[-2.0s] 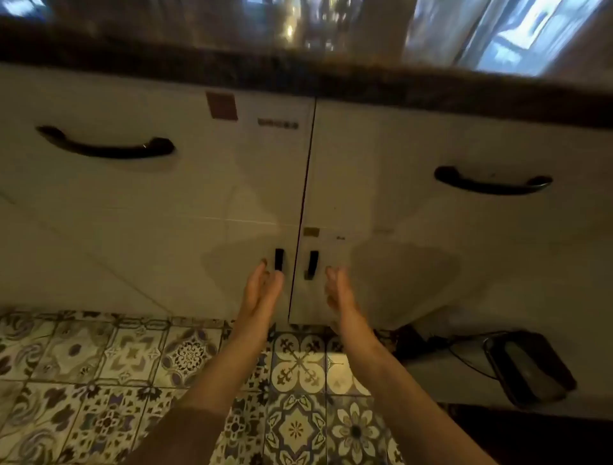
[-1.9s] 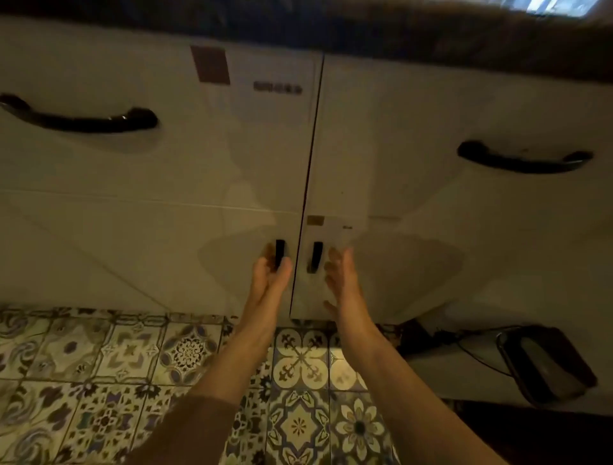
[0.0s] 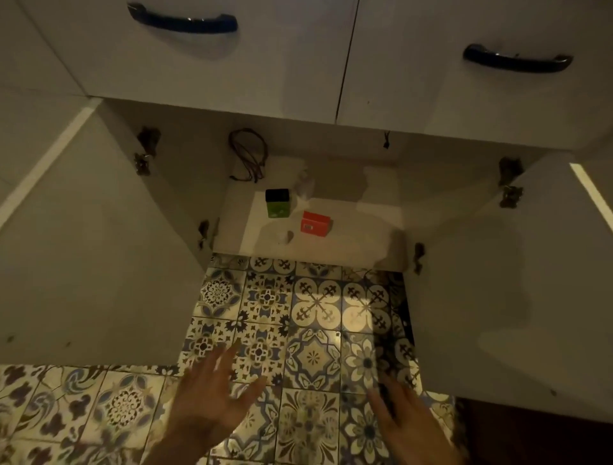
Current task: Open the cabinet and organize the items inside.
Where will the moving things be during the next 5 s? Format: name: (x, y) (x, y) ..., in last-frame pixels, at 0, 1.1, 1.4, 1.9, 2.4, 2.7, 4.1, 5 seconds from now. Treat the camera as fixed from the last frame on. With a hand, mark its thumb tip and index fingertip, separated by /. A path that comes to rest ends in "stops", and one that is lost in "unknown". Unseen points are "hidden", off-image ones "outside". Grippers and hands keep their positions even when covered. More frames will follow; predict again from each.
green tin with black top: (278, 202) (278, 202) (278, 202) (281, 203) (245, 187) (244, 182) (235, 179) (235, 179)
small red box: (315, 223) (315, 223) (315, 223) (314, 224) (257, 210) (239, 204) (233, 197) (233, 197)
white pump bottle: (305, 185) (305, 185) (305, 185) (305, 185) (305, 185) (305, 185) (305, 186) (233, 207)
small white jar: (284, 237) (284, 237) (284, 237) (284, 237) (284, 237) (284, 237) (282, 234) (230, 223)

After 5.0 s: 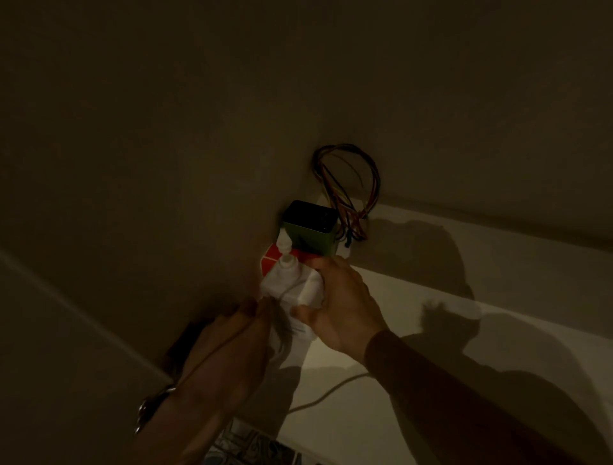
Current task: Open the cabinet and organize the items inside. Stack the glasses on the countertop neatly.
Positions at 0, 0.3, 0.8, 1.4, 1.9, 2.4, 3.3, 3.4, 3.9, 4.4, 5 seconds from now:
white pump bottle: (291, 290) (282, 281) (275, 280) (275, 286) (275, 286) (275, 286) (275, 286) (275, 286) hidden hidden hidden
small white jar: (275, 331) (270, 329) (261, 326) (250, 322) (250, 322) (250, 322) (250, 322) (250, 322) hidden hidden hidden
left hand: (256, 387)/(258, 323) (265, 333)/(270, 297) (237, 365)/(252, 325) (453, 376)/(428, 297) (517, 367)/(472, 280) (526, 373)/(470, 277) unknown
right hand: (293, 305)/(302, 261) (281, 297)/(289, 250) (283, 295)/(288, 251) (442, 332)/(447, 294) (548, 350)/(558, 312) (536, 342)/(547, 310) unknown

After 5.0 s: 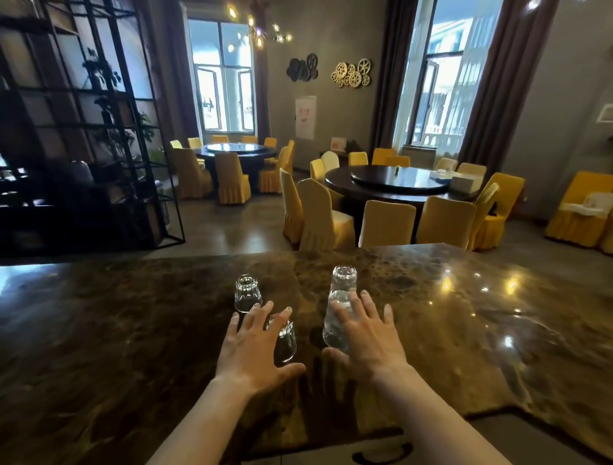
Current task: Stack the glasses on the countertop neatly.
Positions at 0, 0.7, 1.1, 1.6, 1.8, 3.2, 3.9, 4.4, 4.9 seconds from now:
short clear glass: (283, 340) (286, 336) (279, 304) (307, 320) (308, 320) (308, 318) (308, 318) (308, 318) (311, 323)
short clear glass: (247, 293) (247, 293) (247, 293) (247, 293) (247, 293) (262, 280) (280, 291) (282, 289) (279, 293)
tall textured glass: (337, 324) (337, 320) (356, 296) (373, 313) (371, 308) (345, 280) stops
tall textured glass: (343, 285) (343, 285) (343, 285) (343, 285) (343, 285) (323, 263) (328, 277) stops
left hand: (305, 365)/(288, 303) (279, 342)/(298, 318) (296, 319)/(279, 291) (325, 341)/(301, 310) (330, 340)/(301, 311) (277, 285)/(255, 264) (295, 304)/(275, 277) (295, 299)/(271, 269) (321, 339)/(324, 314)
right hand: (323, 348)/(332, 295) (333, 308)/(332, 300) (347, 322)/(365, 297) (360, 340)/(371, 306) (355, 336)/(369, 302) (321, 276)/(323, 252) (332, 295)/(324, 270) (345, 272)/(337, 248) (289, 298)/(260, 275)

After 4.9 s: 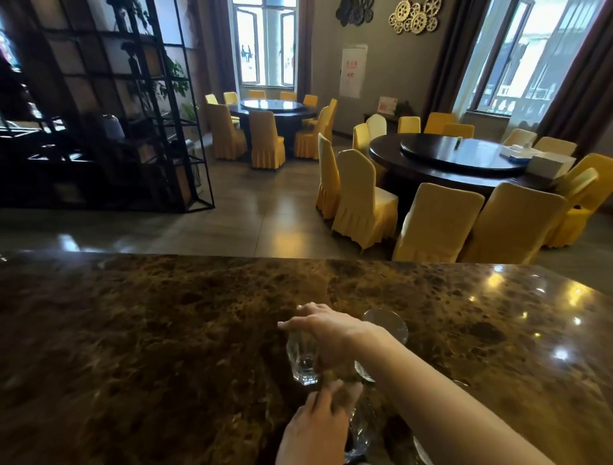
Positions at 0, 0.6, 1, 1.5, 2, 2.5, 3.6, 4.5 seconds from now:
short clear glass: (351, 427) (274, 407) (270, 340) (292, 354) (293, 355) (306, 363) stops
short clear glass: (305, 355) (315, 362) (296, 432) (273, 449) (273, 442) (285, 433) stops
tall textured glass: (424, 449) (424, 449) (424, 449) (424, 449) (424, 449) (424, 449) (371, 424) (368, 429)
tall textured glass: (382, 337) (382, 337) (382, 337) (382, 337) (382, 337) (382, 337) (366, 339) (366, 333)
left hand: outside/(373, 413) (295, 436)/(286, 368) (287, 362)/(278, 310) (306, 372)/(299, 319) (309, 376)/(300, 321) (388, 351)/(388, 283) (377, 347)/(388, 303) (327, 362)/(318, 300)
right hand: (319, 364)/(279, 319) (316, 377)/(294, 329) (292, 454)/(270, 382) (274, 440)/(257, 396) (270, 455)/(259, 396) (415, 438)/(431, 348) (365, 451)/(363, 358) (376, 435)/(377, 347)

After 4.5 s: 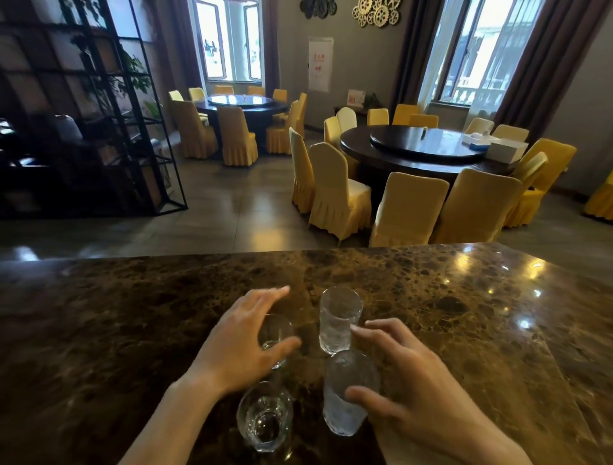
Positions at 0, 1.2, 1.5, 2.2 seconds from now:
short clear glass: (275, 339) (267, 339) (275, 414) outside
short clear glass: (265, 416) (226, 412) (164, 438) outside
left hand: (301, 342)/(290, 285) (243, 438)/(253, 368) outside/(202, 383) outside
right hand: (347, 400)/(346, 323) (275, 360)/(245, 311) (275, 444)/(247, 367) outside

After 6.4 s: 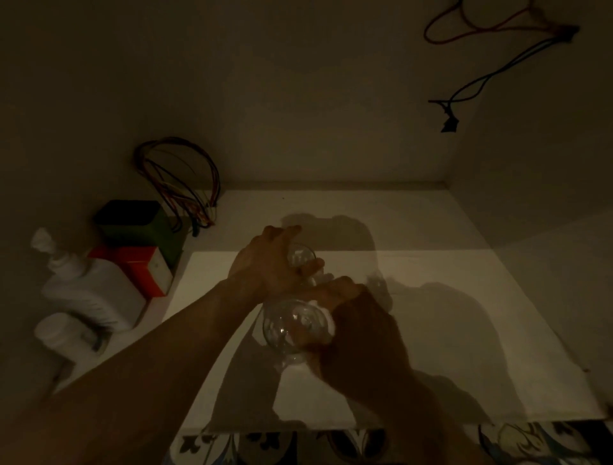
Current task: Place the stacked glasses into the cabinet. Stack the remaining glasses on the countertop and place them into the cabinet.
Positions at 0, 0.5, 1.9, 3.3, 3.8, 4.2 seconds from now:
short clear glass: (302, 263) (309, 274) hidden hidden hidden hidden
left hand: (322, 262)/(299, 224) (336, 293)/(302, 243) unknown
right hand: (292, 329)/(307, 299) (353, 284)/(370, 252) unknown

